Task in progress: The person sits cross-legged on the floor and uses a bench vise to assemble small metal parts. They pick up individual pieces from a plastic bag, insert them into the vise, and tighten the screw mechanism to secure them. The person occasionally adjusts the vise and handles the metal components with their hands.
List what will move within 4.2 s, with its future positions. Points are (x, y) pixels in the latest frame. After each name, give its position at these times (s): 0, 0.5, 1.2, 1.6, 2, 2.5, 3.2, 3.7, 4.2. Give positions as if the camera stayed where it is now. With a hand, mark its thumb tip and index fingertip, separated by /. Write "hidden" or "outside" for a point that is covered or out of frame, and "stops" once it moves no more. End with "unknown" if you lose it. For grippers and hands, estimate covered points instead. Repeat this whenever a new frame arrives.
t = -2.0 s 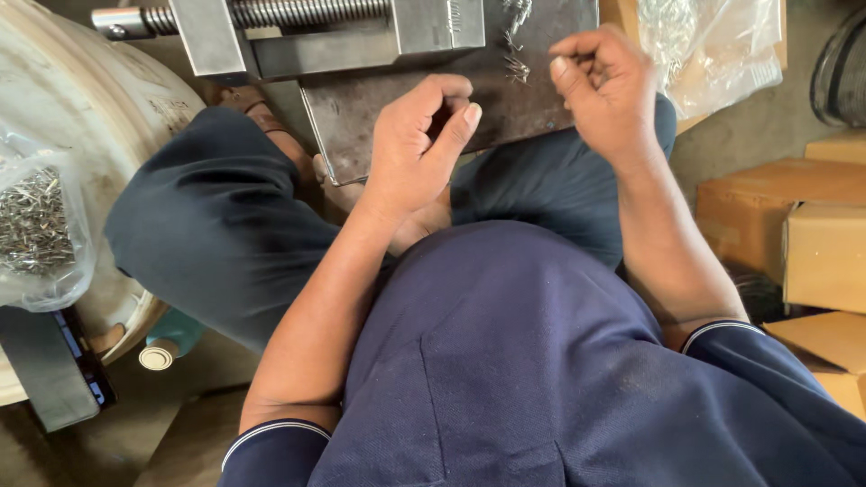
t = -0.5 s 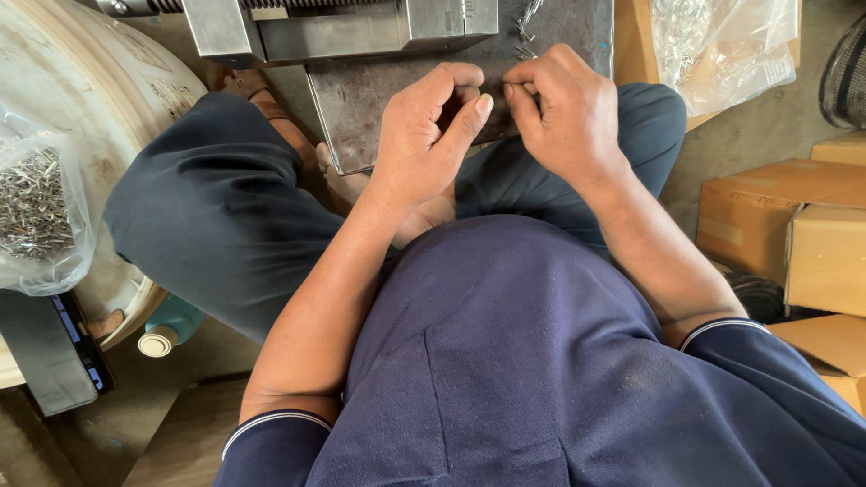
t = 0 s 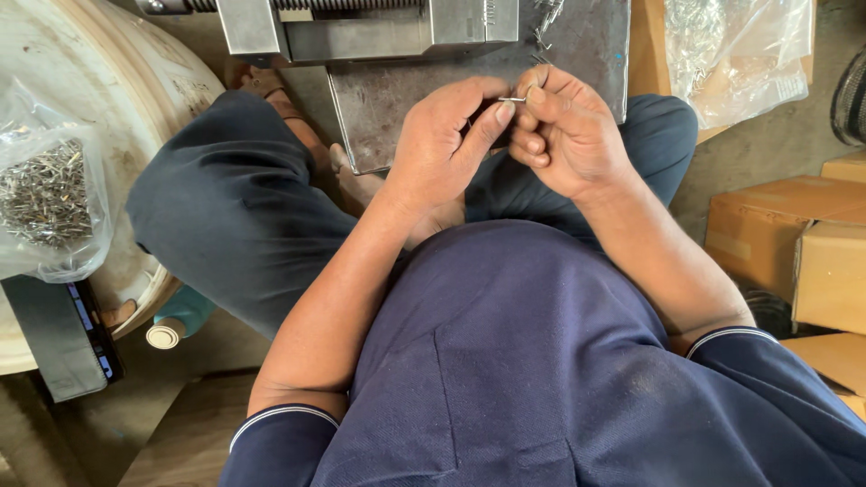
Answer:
small metal pin: (513, 100) (511, 67) (497, 28) (497, 26) (498, 26) (498, 25) hidden hidden hidden
left hand: (506, 109)/(505, 98) (500, 105)/(493, 82) (505, 118)/(494, 67) (506, 118)/(495, 67) (508, 121)/(497, 69) (509, 122)/(498, 70) (503, 120)/(494, 79) stops
right hand: (542, 91)/(534, 98) (526, 65)/(541, 59) (509, 24)/(522, 27) (511, 23)/(522, 23) (504, 20)/(519, 23) (503, 22)/(518, 25) (564, 19)/(560, 7) (563, 56)/(564, 42) (571, 71)/(568, 62)

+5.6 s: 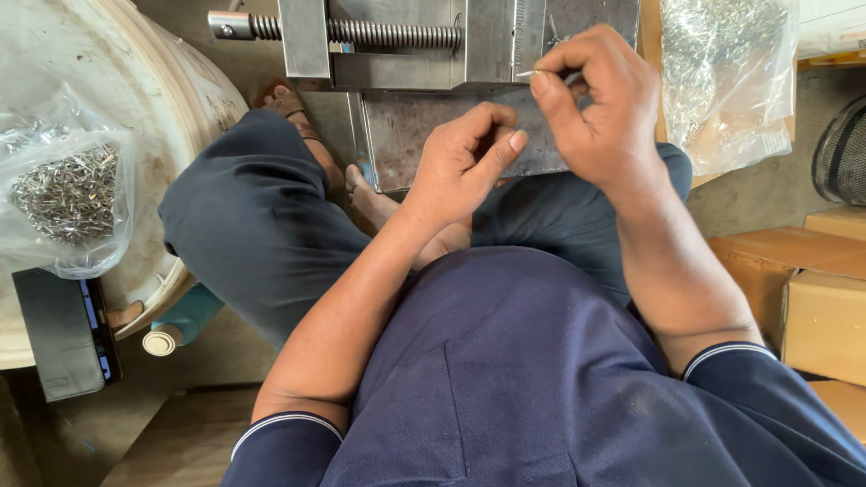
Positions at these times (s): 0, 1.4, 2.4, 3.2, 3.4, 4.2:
small metal pin: hidden hidden (526, 132) (532, 94) (525, 73) hidden
right hand: (545, 78)/(553, 74) (554, 109)/(562, 106) (539, 128)/(539, 124) (543, 94)/(552, 96) (539, 69)/(549, 72) (589, 82)/(594, 77)

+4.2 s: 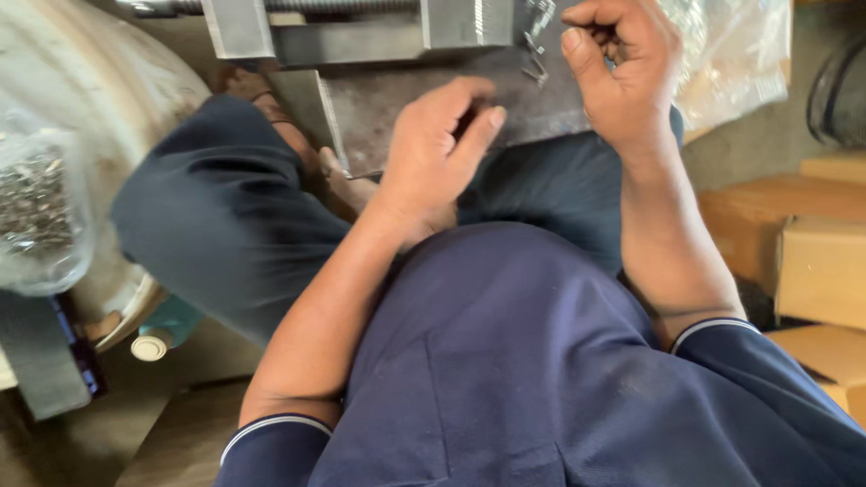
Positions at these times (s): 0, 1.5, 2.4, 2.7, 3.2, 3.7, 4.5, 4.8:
small metal pin: hidden (502, 105) (490, 30) (489, 33) (489, 34) hidden hidden hidden
small metal pin: hidden hidden hidden hidden hidden hidden (534, 76) (523, 101)
left hand: (497, 117)/(488, 99) (491, 110)/(487, 115) (503, 118)/(491, 87) (502, 118)/(491, 87) (503, 120)/(491, 88) (498, 115)/(487, 80) (496, 119)/(486, 85) (499, 125)/(493, 85)
right hand: (568, 36)/(575, 30) (515, 103)/(511, 97) (504, 25)/(514, 27) (502, 25)/(514, 30) (502, 27)/(512, 33) (562, 29)/(570, 28) (544, 90)/(545, 83) (536, 102)/(535, 100)

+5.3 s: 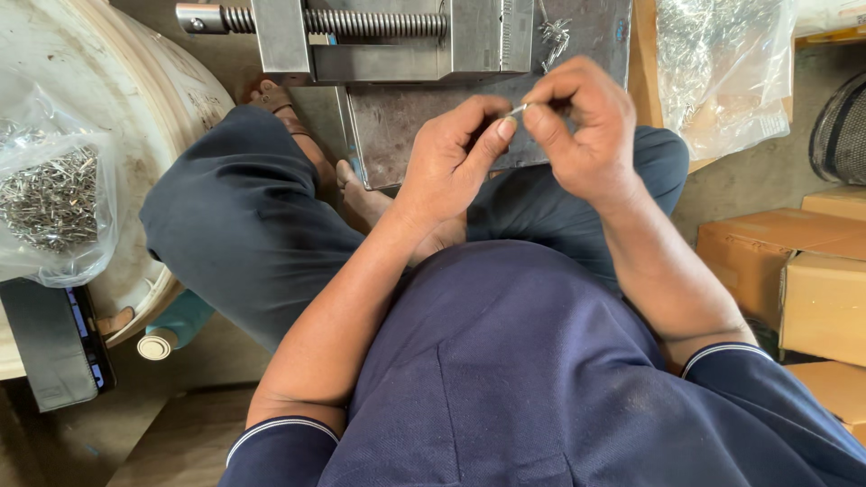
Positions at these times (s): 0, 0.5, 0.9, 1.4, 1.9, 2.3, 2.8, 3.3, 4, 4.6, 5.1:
small metal pin: (517, 110) (514, 60) hidden hidden hidden hidden hidden hidden hidden hidden hidden
small metal pin: hidden hidden hidden hidden (558, 87) (558, 93) (525, 128) (514, 119) (513, 64) (510, 64) hidden
left hand: (510, 126)/(511, 116) (515, 136)/(506, 89) (517, 137)/(507, 90) (513, 131)/(505, 86) (517, 135)/(508, 98) (518, 136)/(511, 99) (519, 135)/(516, 126) (507, 123)/(503, 141) stops
right hand: (528, 103)/(539, 102) (529, 57)/(538, 55) (535, 65)/(537, 55) (587, 101)/(585, 95) (567, 106)/(568, 96) (566, 104)/(573, 106) (548, 125)/(542, 128) (519, 125)/(528, 117) (534, 62)/(539, 64) (526, 64)/(528, 60) (544, 72)/(545, 64)

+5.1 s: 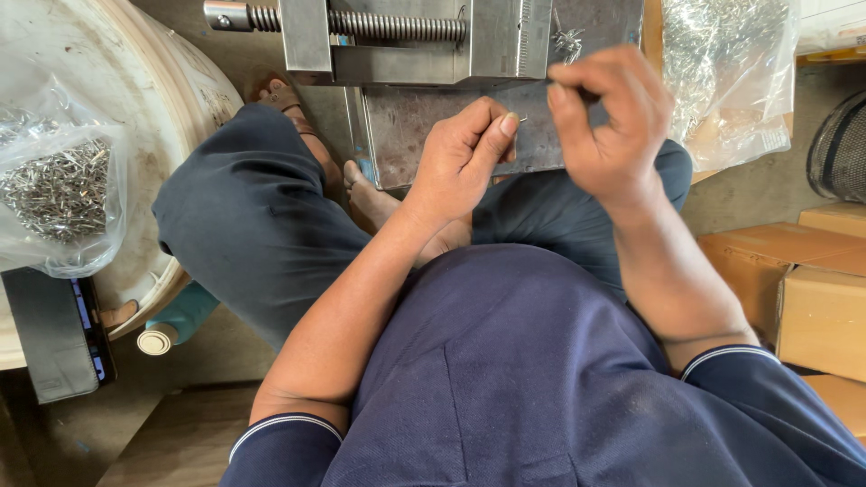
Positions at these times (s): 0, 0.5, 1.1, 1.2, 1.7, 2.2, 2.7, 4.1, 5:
small metal pin: (522, 119) (532, 115) (554, 99) (554, 99) (559, 95) (545, 94) (540, 105) hidden hidden
left hand: (513, 118)/(509, 141) (516, 126)/(514, 126) (338, 100)/(345, 104) (184, 39)/(185, 32) outside outside outside outside outside
right hand: (557, 75)/(560, 67) (540, 116)/(550, 109) (567, 101)/(571, 101) (567, 101)/(569, 99) (569, 96)/(573, 94) (558, 95)/(565, 92) (544, 108)/(551, 103) (457, 92)/outside outside

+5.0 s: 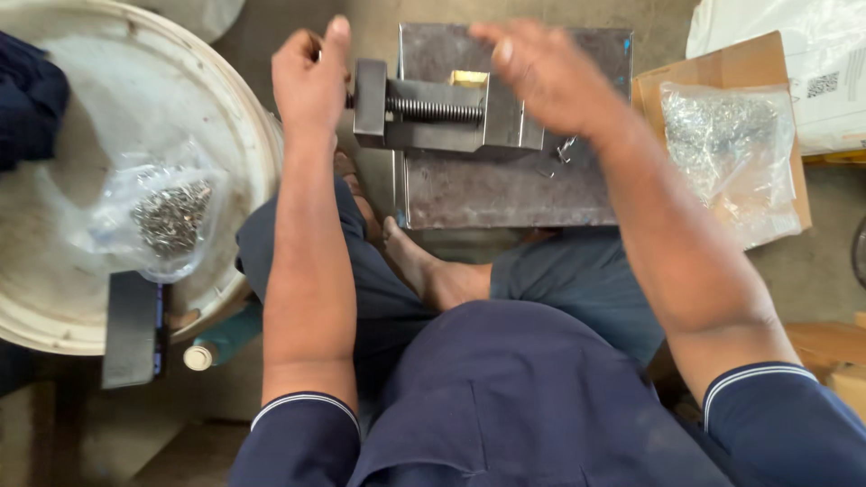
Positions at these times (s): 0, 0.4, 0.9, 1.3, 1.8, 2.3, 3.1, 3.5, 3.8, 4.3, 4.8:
steel bench vise: (444, 111) (464, 117) (454, 94) (465, 99) (469, 97) (468, 101) (467, 102) (464, 104) (474, 104) (479, 108) (476, 111)
brass block: (470, 78) (479, 86) (605, 59) (600, 58) (592, 56) hidden hidden hidden hidden hidden (578, 62)
left hand: (338, 20)/(327, 65) (357, 15)/(348, 47) (542, 150)/(535, 20) (517, 153)/(520, 73) (518, 154)/(525, 75) (516, 157)/(522, 78) (516, 155)/(531, 63) (513, 156)/(528, 71) (520, 161)/(532, 74) (521, 167)/(534, 86) (524, 177)/(546, 70)
right hand: (489, 68)/(471, 37) (452, 55)/(464, 88) outside/(644, 20) unknown

